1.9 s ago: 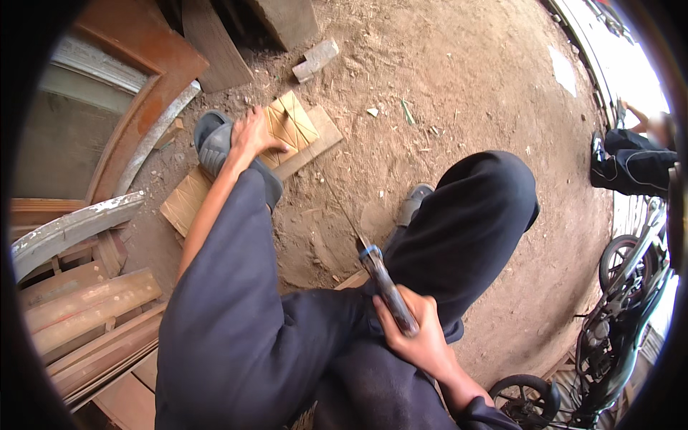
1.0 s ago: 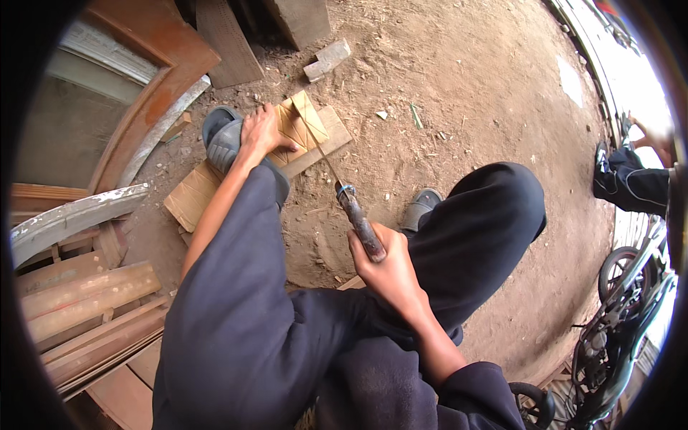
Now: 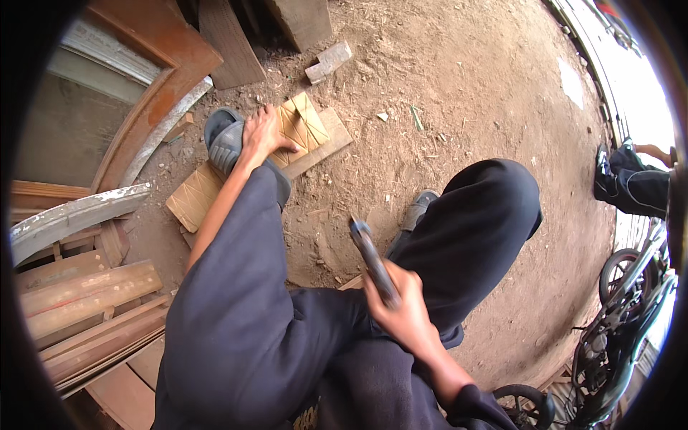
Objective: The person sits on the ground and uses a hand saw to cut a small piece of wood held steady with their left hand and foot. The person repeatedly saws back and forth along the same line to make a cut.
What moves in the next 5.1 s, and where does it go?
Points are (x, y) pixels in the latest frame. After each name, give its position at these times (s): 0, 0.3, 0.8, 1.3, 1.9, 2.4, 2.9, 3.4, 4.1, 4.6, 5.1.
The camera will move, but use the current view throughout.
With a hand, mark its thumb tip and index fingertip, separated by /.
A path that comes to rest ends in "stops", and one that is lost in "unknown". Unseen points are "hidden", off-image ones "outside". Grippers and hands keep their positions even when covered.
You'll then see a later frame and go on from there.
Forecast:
hand saw with dark handle: (355, 224) (362, 238) (337, 192) (352, 235) (332, 193) (340, 206) (360, 228) (346, 204) (340, 199) (363, 240) (360, 222)
right hand: (365, 277)/(375, 285) (373, 295)/(381, 302) (349, 246)/(361, 256) (361, 293)/(368, 298) (342, 249)/(351, 255) (349, 259)/(359, 267) (370, 281)/(378, 291) (361, 255)/(370, 263) (350, 252)/(359, 261) (374, 295)/(380, 300) (375, 274)/(381, 282)

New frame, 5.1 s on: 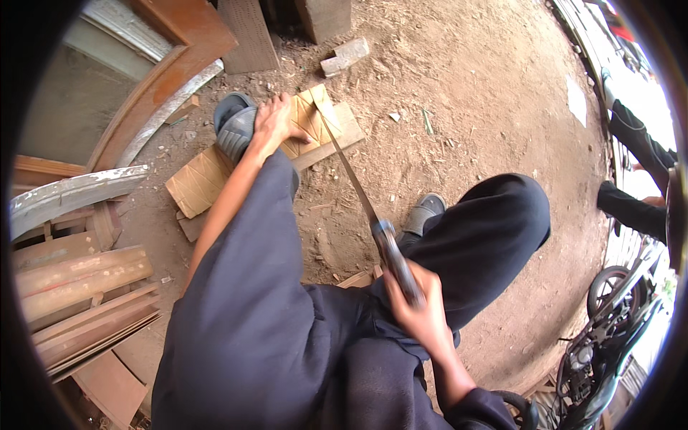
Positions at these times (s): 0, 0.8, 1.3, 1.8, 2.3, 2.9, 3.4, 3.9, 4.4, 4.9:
hand saw with dark handle: (374, 219) (354, 185) (371, 224) (367, 214) (356, 196) (363, 202) (360, 211) (377, 236) (353, 195) (378, 241)
right hand: (386, 273)/(391, 282) (367, 243)/(371, 245) (383, 281)/(387, 285) (378, 273)/(385, 277) (367, 252)/(374, 257) (374, 255)/(380, 262) (371, 268)/(376, 272) (383, 296)/(385, 296) (362, 250)/(367, 253) (385, 292)/(389, 298)

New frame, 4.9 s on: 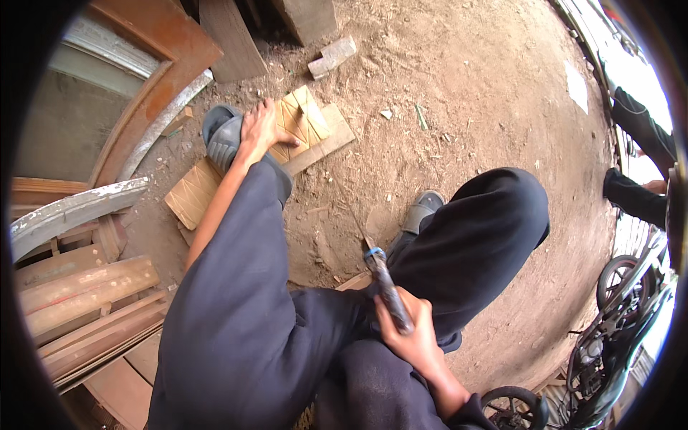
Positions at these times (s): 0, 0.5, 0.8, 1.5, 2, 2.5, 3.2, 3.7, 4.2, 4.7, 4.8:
hand saw with dark handle: (369, 243) (352, 202) (368, 235) (361, 230) (368, 239) (372, 239) (372, 221) (375, 230) (367, 236) (346, 190) (350, 210)
right hand: (377, 295)/(381, 301) (365, 259)/(370, 261) (379, 290)/(383, 295) (388, 293)/(397, 304) (393, 298)/(401, 310) (395, 296)/(401, 309) (390, 281)/(398, 292) (391, 292)/(399, 303) (377, 296)/(383, 299) (356, 242)/(367, 254) (359, 268)/(373, 281)

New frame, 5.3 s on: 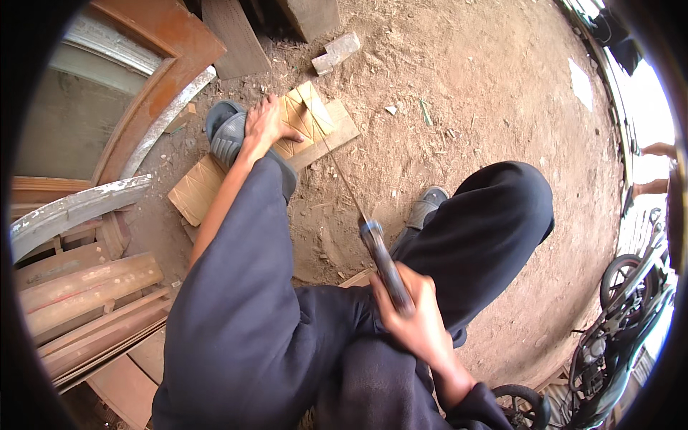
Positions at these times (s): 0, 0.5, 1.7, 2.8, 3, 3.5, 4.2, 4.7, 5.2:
hand saw with dark handle: (364, 219) (349, 191) (360, 233) (361, 223) (351, 191) (355, 190) (357, 197) (368, 239) (358, 202)
right hand: (372, 279)/(384, 289) (357, 242)/(373, 255) (365, 292)/(372, 299) (370, 280)/(379, 290) (362, 252)/(375, 265) (366, 248)/(380, 261) (370, 256)/(381, 267) (374, 288)/(384, 299) (369, 261)/(380, 274)

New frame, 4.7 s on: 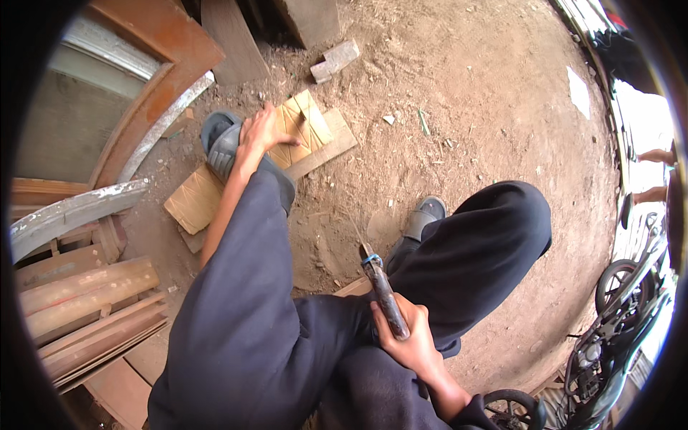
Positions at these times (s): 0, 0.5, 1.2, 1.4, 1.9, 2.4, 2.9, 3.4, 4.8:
hand saw with dark handle: (365, 249) (357, 212) (363, 241) (355, 228) (374, 240) (347, 198) (370, 248) (345, 199) (342, 197)
right hand: (371, 297)/(381, 308) (367, 271)/(377, 283) (371, 301)/(377, 305) (360, 288)/(371, 296) (380, 295)/(387, 302) (360, 258)/(372, 267) (374, 298)/(378, 300) (354, 258)/(369, 271) (345, 257)/(364, 273)

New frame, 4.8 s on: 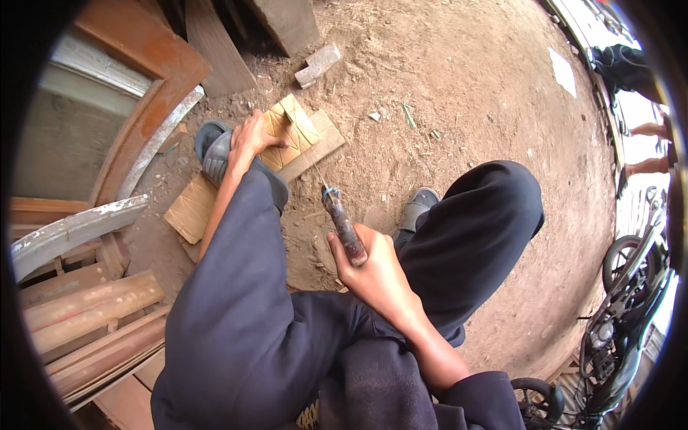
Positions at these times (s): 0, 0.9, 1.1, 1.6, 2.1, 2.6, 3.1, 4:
hand saw with dark handle: (327, 190) (349, 238) (326, 185) (328, 203) (352, 239) (339, 211) (329, 193) (331, 203)
left hand: (286, 147)/(257, 119) (282, 144)/(254, 118) (287, 146)/(260, 121) (289, 154)/(261, 121) (288, 148)/(258, 116) (280, 113)/(269, 112) (275, 100)/(271, 117) (275, 101)/(271, 119)
right hand: (335, 247)/(356, 262) (355, 289)/(369, 299) (335, 237)/(353, 250) (340, 259)/(356, 272) (358, 286)/(368, 293) (351, 266)/(362, 278) (337, 245)/(349, 256) (342, 253)/(353, 263)

